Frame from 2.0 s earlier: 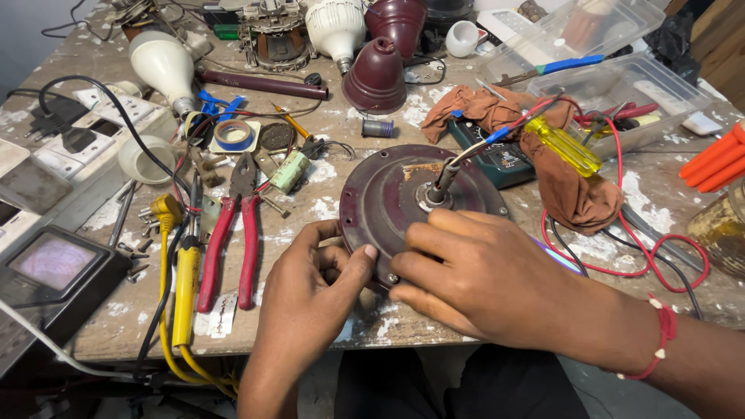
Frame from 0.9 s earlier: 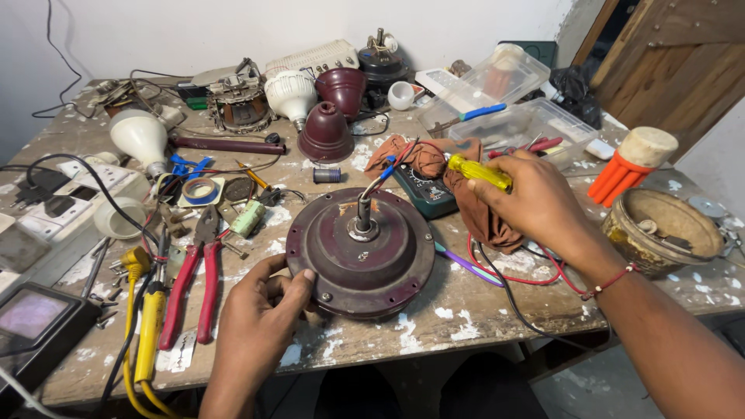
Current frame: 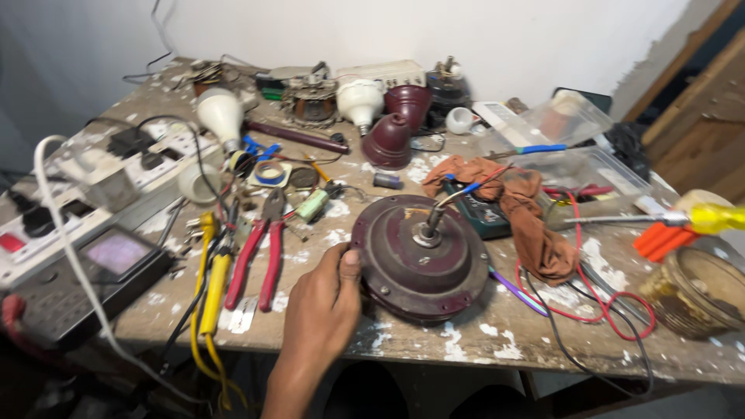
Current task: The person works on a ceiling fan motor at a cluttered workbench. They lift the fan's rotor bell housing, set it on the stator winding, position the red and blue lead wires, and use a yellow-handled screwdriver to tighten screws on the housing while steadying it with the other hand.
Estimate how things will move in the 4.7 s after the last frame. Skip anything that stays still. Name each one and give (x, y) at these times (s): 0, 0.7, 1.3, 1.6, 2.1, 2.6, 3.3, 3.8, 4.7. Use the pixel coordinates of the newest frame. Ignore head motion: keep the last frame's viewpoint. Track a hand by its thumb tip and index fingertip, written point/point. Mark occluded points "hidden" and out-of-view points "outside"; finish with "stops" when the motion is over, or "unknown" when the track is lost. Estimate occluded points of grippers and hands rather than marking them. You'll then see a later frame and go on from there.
yellow-handled screwdriver: (696, 218) (514, 236) (479, 232) (482, 232) (478, 235) (474, 236) (478, 242) (477, 240) (473, 271)
left hand: (354, 253)/(347, 252) (384, 299)/(362, 265) (382, 295)/(364, 274) stops
right hand: (690, 208)/(692, 189) (593, 220)/(584, 194) (547, 208)/(544, 170) (552, 208)/(547, 172) (552, 211)/(544, 174) (545, 212)/(536, 175) (543, 230)/(534, 195) (546, 225)/(537, 191) (561, 279)/(528, 249)

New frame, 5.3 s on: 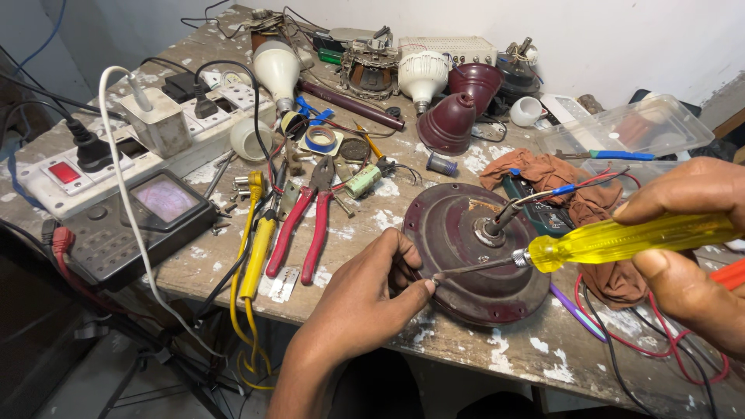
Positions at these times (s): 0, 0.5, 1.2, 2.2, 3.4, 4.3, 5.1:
yellow-handled screwdriver: (552, 253) (550, 258) (507, 230) (500, 226) (533, 251) (521, 238) (537, 249)
small metal screw: (436, 278) (436, 282) (435, 282) (466, 287) (434, 283) (465, 286) (454, 285)
left hand: (430, 287)/(407, 266) (431, 288)/(408, 267) (425, 291)/(402, 268) (403, 289)/(392, 276) (429, 290)/(410, 270) (410, 292)/(396, 276) (412, 289)/(398, 274)
right hand: (641, 257)/(632, 210) (642, 259)/(630, 214) (550, 222)/(518, 169) (531, 226)/(535, 166) (595, 275)/(590, 211) (575, 250)/(557, 195) (567, 281)/(537, 211)

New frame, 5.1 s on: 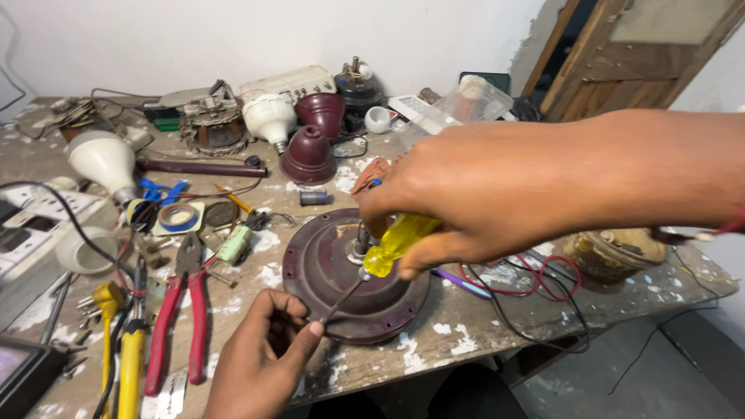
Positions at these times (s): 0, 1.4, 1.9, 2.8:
yellow-handled screwdriver: (382, 258) (436, 260) (440, 254) (430, 259)
small metal screw: (322, 322) (342, 322) stops
left hand: (320, 327)/(303, 318) (335, 331)/(313, 314) stops
right hand: (409, 278)/(374, 224) (457, 263)/(461, 244) (463, 267)/(429, 226) (464, 267)/(427, 237)

